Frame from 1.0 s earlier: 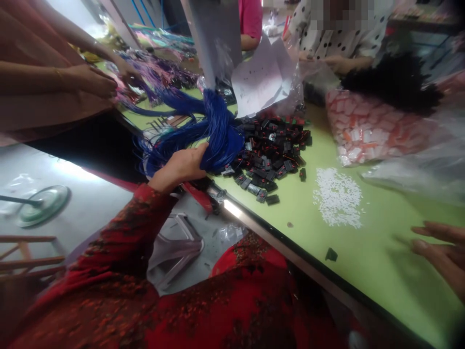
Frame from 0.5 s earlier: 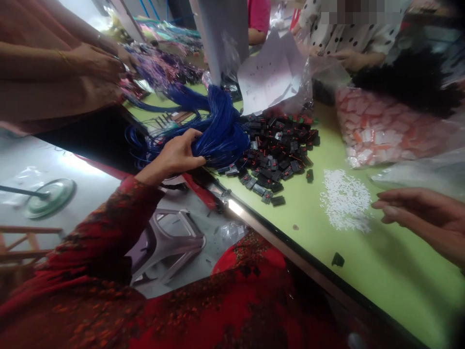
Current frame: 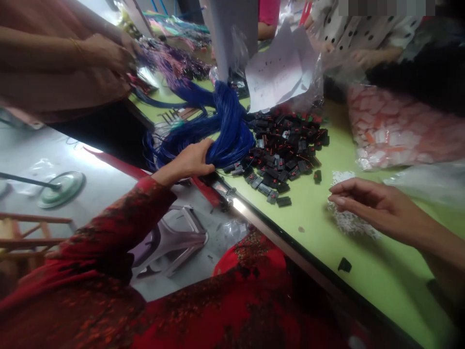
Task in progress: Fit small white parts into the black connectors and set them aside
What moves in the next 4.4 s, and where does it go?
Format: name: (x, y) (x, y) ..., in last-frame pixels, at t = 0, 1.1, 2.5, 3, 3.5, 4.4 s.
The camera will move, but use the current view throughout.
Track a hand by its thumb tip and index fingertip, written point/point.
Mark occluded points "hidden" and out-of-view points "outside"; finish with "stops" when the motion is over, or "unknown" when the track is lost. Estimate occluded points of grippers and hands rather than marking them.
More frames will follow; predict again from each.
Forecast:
bundle of blue cords: (220, 131) (220, 127) (174, 95) (182, 98) stops
white paper sheets: (278, 70) (278, 70) (276, 76) (290, 74) (303, 71) (311, 95)
left hand: (210, 167)/(214, 144) (202, 152)/(204, 131) (155, 107)/(133, 82) (165, 110)/(143, 86) (170, 114)/(151, 89) (167, 112)/(149, 91)
right hand: (338, 204)/(333, 196) (345, 202)/(340, 197) (254, 125)/(257, 114) unknown

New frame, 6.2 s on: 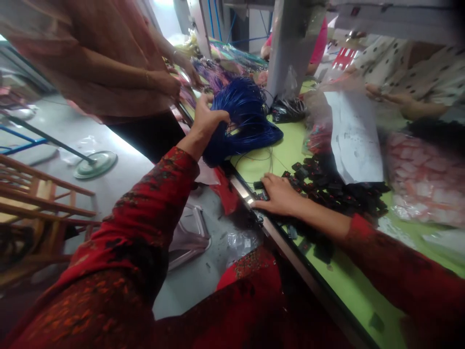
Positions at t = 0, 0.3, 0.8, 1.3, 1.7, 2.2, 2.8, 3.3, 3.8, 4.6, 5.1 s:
bundle of blue cords: (240, 118) (245, 122) (255, 137) (253, 146) stops
pile of black connectors: (323, 197) (329, 198) (334, 215) (357, 212) (349, 205) (363, 209) stops
black connector: hidden hidden hidden hidden hidden (382, 244) (365, 238) (407, 286) (405, 307) (400, 330) (397, 334)
left hand: (227, 119)/(218, 102) (235, 127)/(228, 108) (257, 172)/(261, 154) (333, 285)/(368, 276) (346, 247)/(364, 235) (368, 249)/(375, 248) (364, 246)/(365, 239) (410, 304)/(412, 274) (409, 326)/(413, 301) (397, 331)/(431, 336) outside/(411, 332)
right hand: (253, 202)/(257, 182) (263, 196)/(261, 193) (320, 194)/(311, 180) (426, 290)/(423, 274) (419, 289)/(413, 270) (408, 300)/(397, 297) (392, 293)/(387, 299) (438, 323)/(433, 321) (426, 327)/(439, 322) (413, 335)/(421, 328) (408, 340)/(410, 338)

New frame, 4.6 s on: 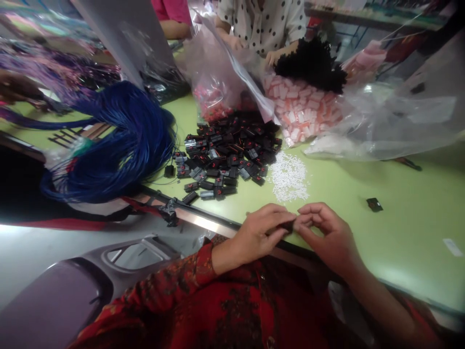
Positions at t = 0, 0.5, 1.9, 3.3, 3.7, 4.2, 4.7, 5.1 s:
black connector: (288, 226) (287, 230) (290, 219) (289, 221) (287, 224) (282, 228) (276, 212) (279, 215)
left hand: (287, 228)/(299, 217) (295, 245)/(296, 221) (292, 223)/(291, 209) (294, 231)/(290, 216) (291, 235)/(287, 220) (286, 236)/(285, 220) (279, 215)/(277, 204) (282, 218)/(280, 207)
right hand: (296, 223)/(300, 215) (292, 229)/(297, 225) (297, 220)/(299, 222) (294, 224)/(298, 223) (291, 228)/(295, 226) (287, 228)/(291, 228) (287, 205)/(285, 210) (285, 204)/(285, 209)

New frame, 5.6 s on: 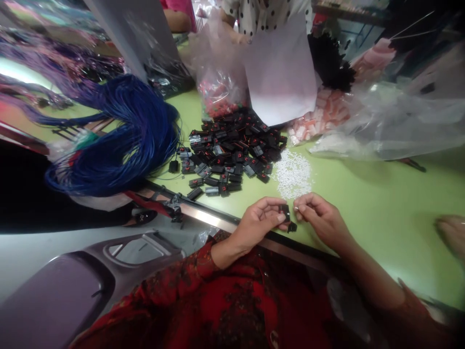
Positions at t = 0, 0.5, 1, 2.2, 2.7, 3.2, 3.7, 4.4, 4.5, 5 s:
black connector: (284, 211) (285, 214) (288, 215) (297, 219) (321, 213) (360, 213) (417, 213) stops
black connector: hidden hidden hidden hidden (268, 169) (269, 170) (279, 206) (291, 210) (292, 212) (293, 214)
left hand: (288, 216)/(286, 205) (289, 221)/(286, 207) (293, 224)/(291, 209) (296, 228)/(295, 210) (300, 226)/(309, 204) (262, 179)/(265, 179) (282, 213)/(285, 204) (294, 220)/(290, 202) stops
right hand: (297, 204)/(298, 210) (293, 214)/(300, 211) (293, 214)/(300, 216) (299, 220)/(300, 225) (321, 211)/(324, 209) (380, 198)/(387, 198) (298, 199)/(298, 205) (304, 214)/(303, 216) (304, 215)/(302, 218) (302, 214)/(309, 207)

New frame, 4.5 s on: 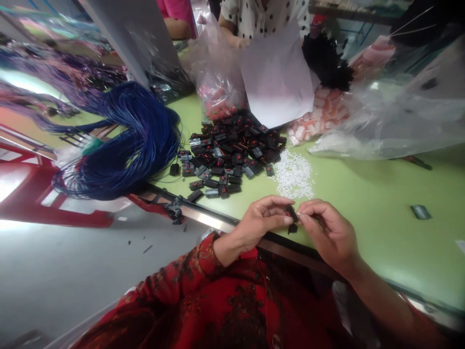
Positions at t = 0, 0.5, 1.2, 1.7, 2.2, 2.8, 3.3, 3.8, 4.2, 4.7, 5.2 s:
right hand: (304, 216)/(302, 218) (302, 214)/(309, 208) (299, 220)/(305, 217) (305, 214)/(306, 214) (311, 199)/(312, 203) (304, 198)/(305, 203) (313, 198)/(312, 200) (306, 201)/(306, 204) (299, 210)/(298, 217) (297, 211)/(297, 216) (296, 216)/(297, 214)

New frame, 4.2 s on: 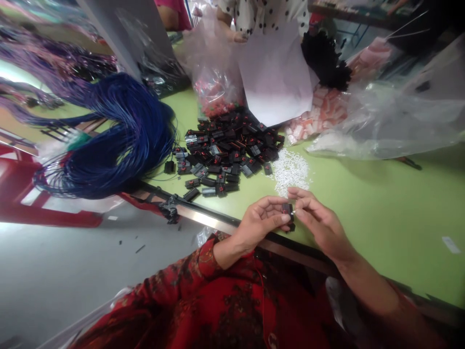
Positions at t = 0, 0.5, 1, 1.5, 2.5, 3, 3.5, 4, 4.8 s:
pile of black connectors: (229, 147) (229, 147) (229, 147) (229, 147) (229, 147) (232, 147) (233, 146) (234, 158) (234, 165)
black connector: (288, 210) (288, 212) (289, 214) (291, 216) (392, 193) (411, 200) stops
left hand: (292, 218)/(288, 204) (293, 221)/(287, 207) (294, 226)/(290, 208) (294, 226)/(289, 209) (281, 210)/(284, 195) unknown
right hand: (298, 209)/(296, 216) (295, 211)/(296, 216) (295, 215)/(295, 213) (297, 217)/(296, 220) (385, 190)/(387, 194) (364, 185)/(370, 181) (355, 186)/(355, 186) stops

